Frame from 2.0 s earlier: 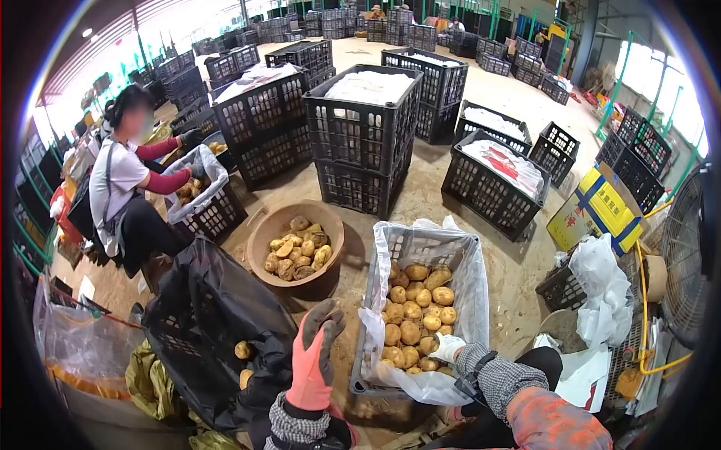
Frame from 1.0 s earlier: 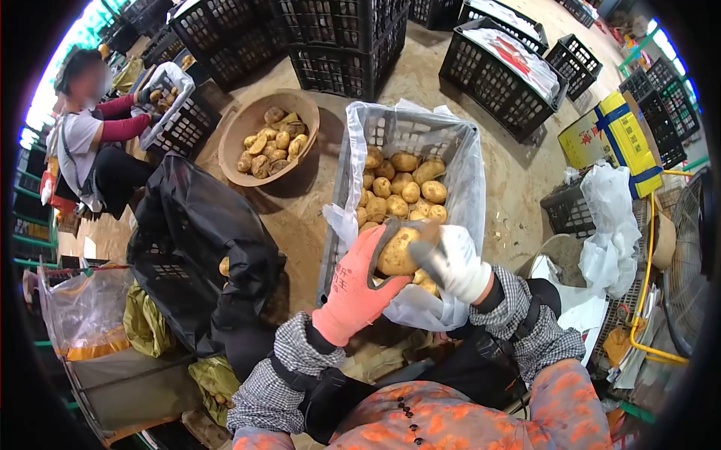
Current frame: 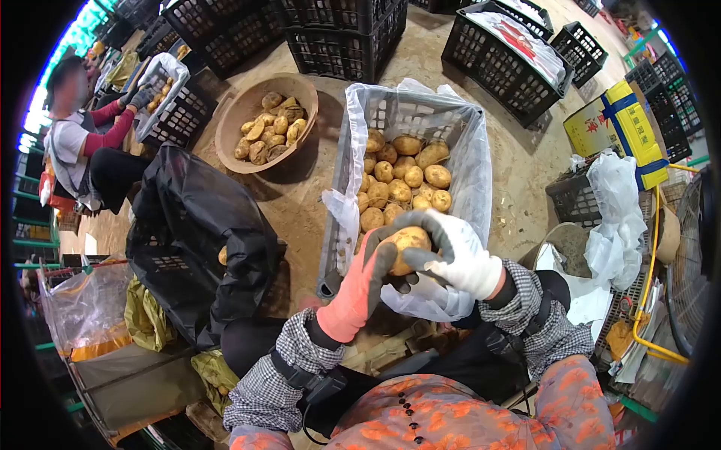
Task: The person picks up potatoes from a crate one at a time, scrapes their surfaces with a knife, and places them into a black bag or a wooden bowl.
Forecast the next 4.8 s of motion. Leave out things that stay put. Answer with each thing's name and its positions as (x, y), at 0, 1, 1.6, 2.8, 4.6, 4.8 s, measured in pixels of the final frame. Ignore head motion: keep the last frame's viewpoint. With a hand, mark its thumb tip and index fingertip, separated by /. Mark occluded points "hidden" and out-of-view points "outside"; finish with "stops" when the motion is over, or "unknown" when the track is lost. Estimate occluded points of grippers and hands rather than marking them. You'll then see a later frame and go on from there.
round yellow potato: (406, 249) (237, 236) hidden hidden hidden hidden
left hand: (383, 243)/(405, 235) (225, 237)/(247, 223) (350, 262)/(353, 233) (350, 266)/(319, 238) (350, 237)/(368, 236) (350, 233)/(371, 228)
right hand: (414, 239)/(406, 228) (438, 209)/(436, 195) (353, 318)/(346, 311) (588, 327)/(587, 305) (353, 184)/(362, 169) (368, 193)/(360, 175)

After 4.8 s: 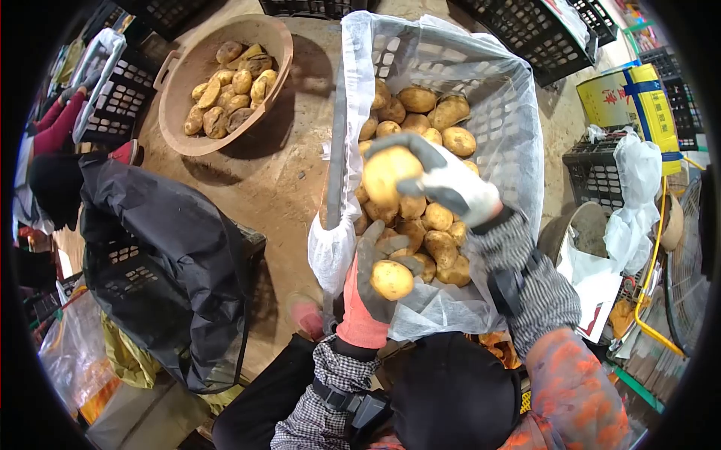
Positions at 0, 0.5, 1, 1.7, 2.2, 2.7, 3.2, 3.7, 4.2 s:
small yellow potato: (391, 279) (405, 289) (404, 284) (402, 282) (396, 278) (405, 279) (413, 284) (363, 318) (356, 354)
large pale yellow potato: (392, 177) (398, 232) (400, 232) (396, 233) (391, 231) (401, 223) (404, 231) (364, 258) (334, 308)
left hand: (366, 248)/(392, 231) (401, 256)/(394, 227) (382, 239)/(402, 224) (378, 238)/(402, 227) (373, 236)/(392, 222) (394, 246)/(393, 223) (418, 266)/(373, 216) (330, 288)/(339, 252) (319, 328)/(335, 290)
right hand: (400, 191)/(376, 154) (414, 217)/(388, 208) (413, 235)/(394, 199) (425, 195)/(397, 200) (405, 261)/(386, 198) (418, 256)/(393, 197) (423, 265)/(391, 196) (383, 249)/(352, 223) (422, 227)/(390, 206)

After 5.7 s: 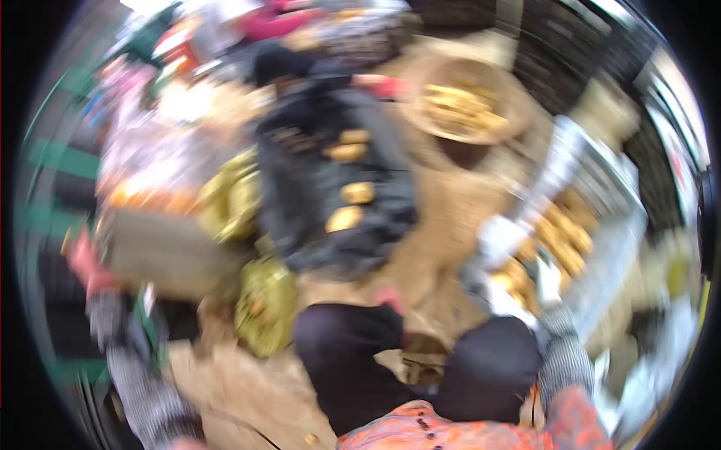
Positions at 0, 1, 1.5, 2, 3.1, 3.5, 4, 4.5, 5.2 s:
large speckled potato: hidden (542, 229) (560, 251) (555, 254) (560, 248) (549, 249) hidden hidden hidden
oval yellow potato: hidden hidden hidden (559, 215) (559, 215) (559, 215) (537, 219) (546, 247) (546, 254)
left hand: (84, 227)/(93, 220) (536, 253)/(532, 247) (546, 276)/(542, 238) (538, 280)/(542, 237) (541, 239)/(540, 229) (546, 260)/(540, 236) (367, 185)/(375, 174) (535, 263)/(526, 235) (538, 248)/(536, 241)
right hand: (538, 257)/(537, 248) (541, 242)/(542, 219) (553, 263)/(571, 225) (562, 250)/(562, 235) (558, 268)/(560, 231) (567, 264)/(556, 248) (543, 233)/(536, 215) (555, 248)/(541, 234) (544, 269)/(538, 243)

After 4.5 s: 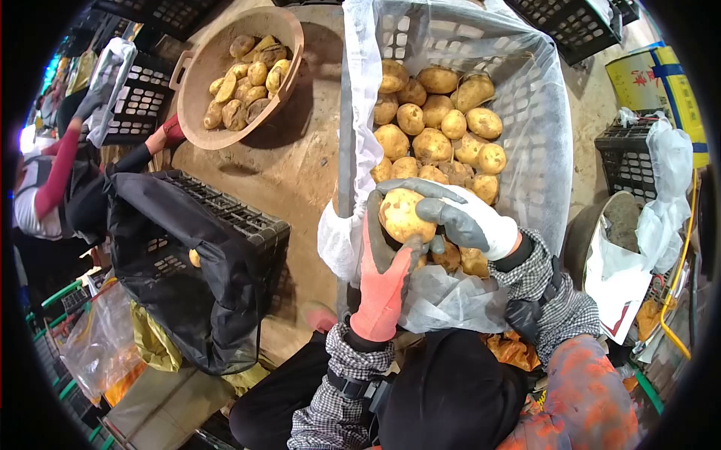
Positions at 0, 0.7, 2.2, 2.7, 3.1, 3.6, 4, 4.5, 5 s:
oval yellow potato: (407, 216) (407, 238) (404, 224) (404, 226) (391, 253) hidden hidden hidden hidden
oblong yellow potato: (404, 170) (404, 170) (404, 170) (404, 170) (404, 170) (398, 181) (418, 223) (414, 248) hidden
left hand: (406, 244)/(377, 203) (391, 232)/(391, 211) (417, 251)/(377, 194) (421, 256)/(381, 195) (391, 282)/(365, 221) (213, 294)/(218, 242) (422, 253)/(390, 207) (406, 270)/(393, 229) (229, 288)/(243, 231)
right hand: (420, 214)/(395, 190) (420, 258)/(395, 213) (427, 225)/(411, 193) (428, 217)/(414, 189) (473, 153)/(452, 146) (413, 193)/(391, 173) (438, 188)/(418, 189) (439, 201)/(421, 187) (423, 202)/(427, 164)

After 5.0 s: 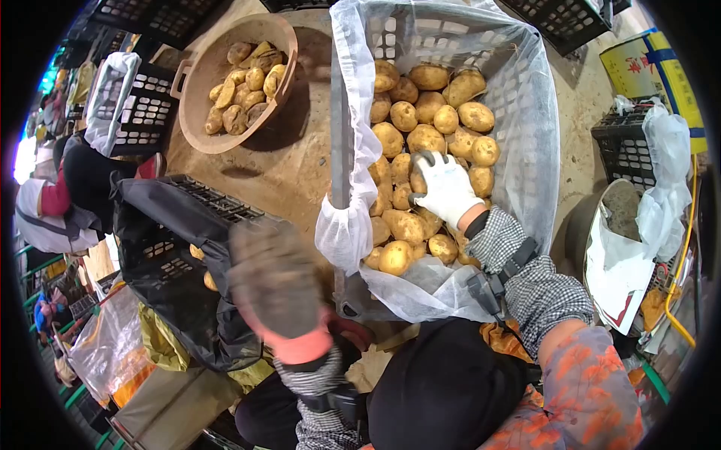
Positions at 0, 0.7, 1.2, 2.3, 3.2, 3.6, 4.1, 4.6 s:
round golden potato: (421, 178) (392, 217) (403, 219) (402, 216) (376, 241) (375, 243) (181, 302) (179, 261)
left hand: (231, 279)/(244, 226) (413, 245)/(375, 198) (422, 246)/(378, 198) (415, 243)/(369, 196) (399, 271)/(338, 212) (398, 274)/(339, 216) (186, 313)/(187, 278) (393, 222)/(396, 203)
right hand: (418, 196)/(421, 159) (399, 225)/(382, 181) (417, 203)/(393, 169) (413, 187)/(397, 175) (439, 148)/(416, 153) (437, 152)/(415, 170) (455, 131)/(449, 113) (427, 160)/(417, 131)

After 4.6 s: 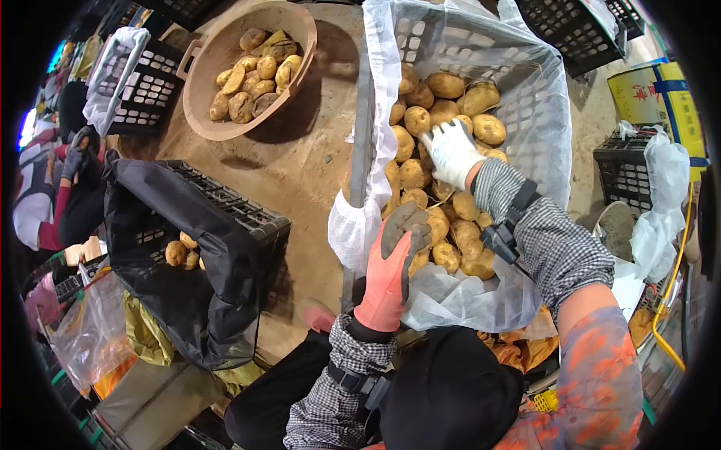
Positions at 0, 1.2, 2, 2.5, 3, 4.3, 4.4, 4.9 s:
large dirt-patched potato: (431, 150) (420, 224) (434, 225) (429, 216) (431, 227) (191, 289) (191, 310) hidden
left hand: (410, 228)/(410, 209) (397, 220)/(413, 203) (419, 232)/(406, 204) (393, 220)/(393, 192) (405, 227)/(405, 210) (186, 306)/(179, 275) (189, 310)/(183, 288) (392, 238)/(375, 205)
right hand: (439, 167)/(430, 137) (436, 252)/(410, 189) (457, 199)/(438, 183) (447, 212)/(423, 186) (450, 219)/(425, 198) (468, 168)/(454, 153) (436, 195)/(433, 175) (432, 238)/(412, 212)

